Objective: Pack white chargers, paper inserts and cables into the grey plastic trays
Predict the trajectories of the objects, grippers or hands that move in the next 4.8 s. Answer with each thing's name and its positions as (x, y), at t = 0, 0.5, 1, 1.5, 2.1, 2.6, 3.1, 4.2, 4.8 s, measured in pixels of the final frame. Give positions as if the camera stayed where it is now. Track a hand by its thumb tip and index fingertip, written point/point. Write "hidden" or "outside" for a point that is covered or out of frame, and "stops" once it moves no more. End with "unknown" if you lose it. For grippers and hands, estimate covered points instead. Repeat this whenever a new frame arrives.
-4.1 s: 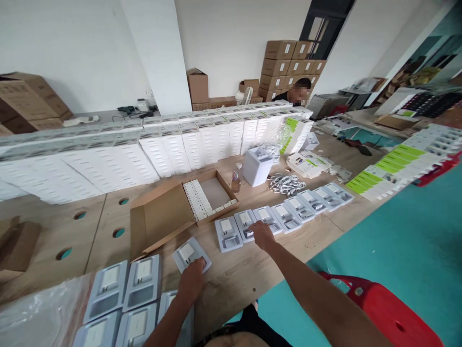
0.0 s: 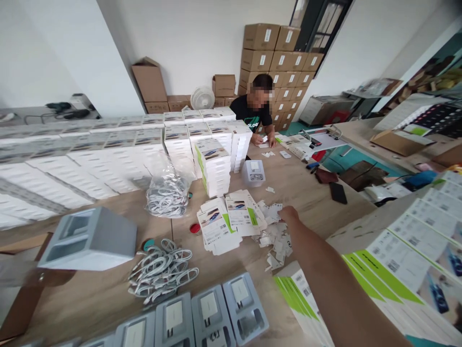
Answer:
stack of white paper inserts: hidden (283, 204) outside hidden hidden hidden hidden hidden hidden

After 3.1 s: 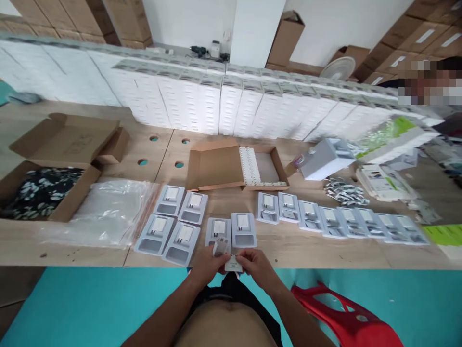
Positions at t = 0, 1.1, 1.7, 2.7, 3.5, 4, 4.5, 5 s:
stack of white paper inserts: (224, 252) (212, 233) (217, 239) (189, 241) (198, 239) (208, 234) (211, 233) (197, 242)
left hand: (231, 253)/(227, 255) (219, 238)/(220, 235) (225, 240)/(227, 240) (197, 239)/(200, 240) (208, 238)/(208, 233) (215, 237)/(217, 233) (221, 238)/(216, 235) (203, 244)/(202, 243)
right hand: (238, 253)/(238, 259) (232, 236)/(233, 234) (236, 252)/(227, 247) (222, 244)/(222, 242) (216, 238)/(218, 240) (222, 241)/(219, 237) (223, 237)/(225, 239) (207, 243)/(210, 248)

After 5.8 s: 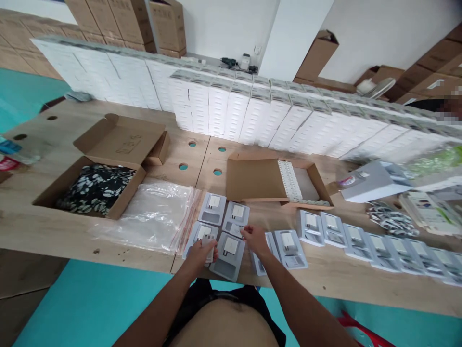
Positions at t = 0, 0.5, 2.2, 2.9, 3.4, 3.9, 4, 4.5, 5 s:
stack of white paper inserts: (207, 251) (191, 246) (218, 250) (209, 247) (222, 245) (223, 243) (227, 241) (230, 251) (183, 268)
white paper insert: hidden hidden hidden hidden hidden hidden hidden (234, 264) (217, 218)
left hand: (216, 241)/(217, 245) (197, 238)/(198, 234) (226, 253)/(223, 253) (219, 244)/(219, 239) (228, 246)/(229, 244) (235, 247)/(235, 243) (238, 246)/(238, 242) (236, 253)/(235, 252) (191, 255)/(194, 253)
right hand: (241, 232)/(241, 234) (241, 228)/(241, 227) (237, 264)/(235, 267) (228, 256)/(231, 259) (233, 252)/(230, 243) (242, 259)/(232, 247) (246, 255)/(237, 246) (240, 256)/(239, 262) (224, 218)/(222, 217)

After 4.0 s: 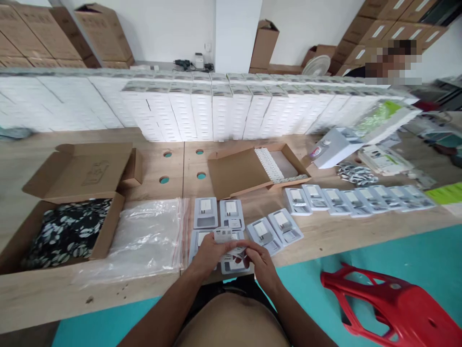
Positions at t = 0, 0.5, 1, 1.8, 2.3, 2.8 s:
stack of white paper inserts: (226, 242) (231, 250) (191, 283) (162, 262) (188, 255) (193, 259)
white paper insert: hidden (239, 262) (212, 223) (204, 221) stops
left hand: (238, 243)/(237, 239) (238, 250)/(237, 250) (195, 267)/(198, 265) (169, 253)/(175, 248) (192, 262)/(200, 252) (203, 269)/(205, 255)
right hand: (247, 249)/(237, 244) (242, 251)/(243, 258) (218, 220)/(217, 220) (183, 251)/(190, 250) (202, 262)/(199, 258) (211, 262)/(211, 262)

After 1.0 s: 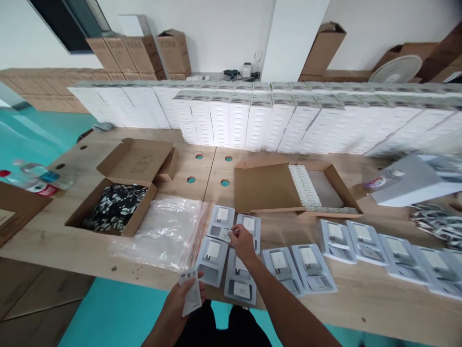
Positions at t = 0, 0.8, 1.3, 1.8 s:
stack of white paper inserts: (191, 291) (170, 260) (192, 264) (196, 269)
left hand: (198, 276)/(201, 274) (176, 254)/(184, 250) (193, 273)/(204, 264) (202, 284)/(208, 269)
right hand: (232, 233)/(231, 232) (190, 256)/(196, 257) (203, 276)/(202, 270) (212, 281)/(212, 279)

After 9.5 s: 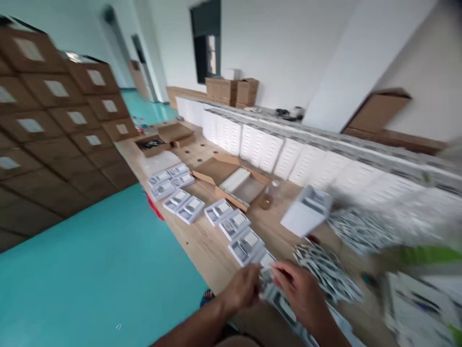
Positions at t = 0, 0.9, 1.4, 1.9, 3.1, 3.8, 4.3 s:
coiled white cable: (266, 277) (285, 266) (288, 266) (291, 266) (288, 273) (290, 284) (296, 324)
left hand: (260, 266)/(263, 284) (276, 255)/(280, 266) (279, 255)/(284, 273) (280, 257)/(282, 265) (286, 271)/(288, 275) (290, 282)/(292, 285) (274, 313)/(284, 298)
right hand: (277, 274)/(272, 275) (298, 277)/(292, 275) (303, 274)/(296, 271) (305, 276)/(300, 271) (301, 273)/(295, 276) (302, 286)/(296, 285) (312, 337)/(307, 330)

